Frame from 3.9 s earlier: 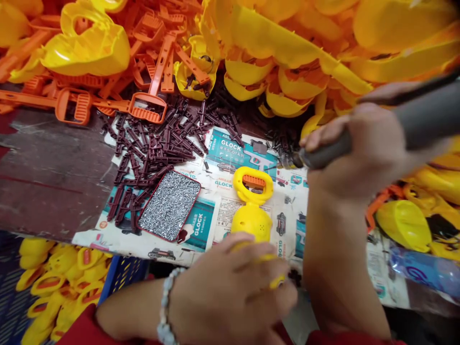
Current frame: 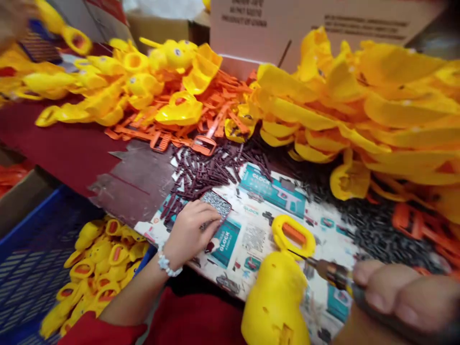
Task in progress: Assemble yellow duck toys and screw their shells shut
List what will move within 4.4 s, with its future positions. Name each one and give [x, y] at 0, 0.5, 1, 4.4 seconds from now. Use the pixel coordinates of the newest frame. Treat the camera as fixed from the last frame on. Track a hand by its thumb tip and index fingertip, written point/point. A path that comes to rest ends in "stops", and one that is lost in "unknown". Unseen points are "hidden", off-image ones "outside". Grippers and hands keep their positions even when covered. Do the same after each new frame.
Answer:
yellow duck toy: [277, 287] [277, 287] [286, 274] [286, 265]
left hand: [222, 222]/[225, 225] [267, 259]/[273, 266] outside outside/[313, 333]

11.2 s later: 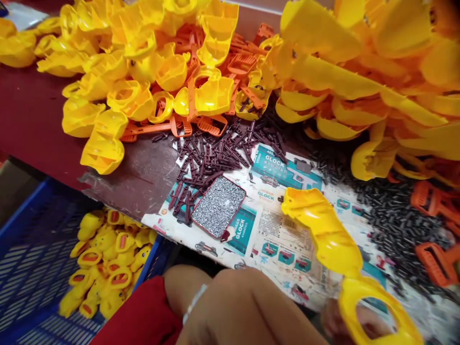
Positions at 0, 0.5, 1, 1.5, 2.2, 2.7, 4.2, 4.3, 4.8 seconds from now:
yellow duck half shell: [337, 248] [304, 225] [276, 236] [273, 240] [273, 235] [273, 240] [274, 238] [274, 237] [293, 269]
orange lever handle: hidden hidden hidden hidden hidden hidden hidden [293, 39] [402, 231]
maroon plastic pin: hidden hidden [289, 161] [269, 200] [270, 205] [274, 203] stops

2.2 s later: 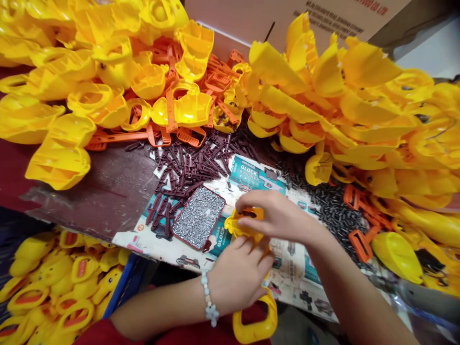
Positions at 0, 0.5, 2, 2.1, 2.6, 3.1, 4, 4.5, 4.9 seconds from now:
yellow duck half shell: [250, 240] [250, 245] [251, 243] [251, 243] [268, 272] [264, 262] [255, 263] [255, 265] [257, 266]
orange lever handle: hidden hidden hidden [260, 78] [337, 231] [311, 255] [283, 281] [267, 271] [266, 275]
maroon plastic pin: [247, 213] [250, 211] [250, 211] [250, 211] [250, 211] [258, 208] [256, 206] [255, 206] [258, 210]
left hand: [270, 291]/[273, 253] [268, 292]/[272, 254] [269, 299]/[274, 261] [267, 282]/[272, 266] [254, 242]/[273, 226] [259, 246]/[264, 223] [238, 223]/[255, 201] [255, 226]/[257, 203] [258, 228]/[261, 208]
right hand: [240, 209]/[241, 211] [260, 178]/[262, 179] [231, 111]/[231, 107] [295, 102]/[283, 94] outside/[458, 209] unknown

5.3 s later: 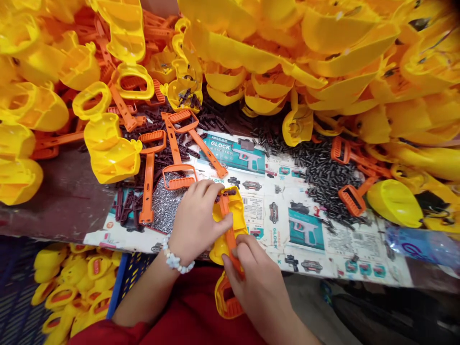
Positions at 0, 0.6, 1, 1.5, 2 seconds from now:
yellow duck half shell: [226, 243] [231, 270] [239, 238] [241, 231] [237, 230]
orange lever handle: [231, 245] [235, 273] [243, 250] [245, 238] [242, 235]
maroon plastic pin: [229, 193] [235, 218] [229, 193] [243, 192] [246, 193]
small black spring: hidden hidden hidden [311, 181] [249, 210]
left hand: [226, 211]/[226, 193] [235, 241]/[232, 215] [237, 209]/[231, 189] [237, 193]/[236, 184] [237, 192]/[236, 185]
right hand: [234, 254]/[234, 262] [237, 290]/[240, 305] [301, 187]/[294, 184] [305, 175]/[305, 179] [250, 211]/[246, 215]

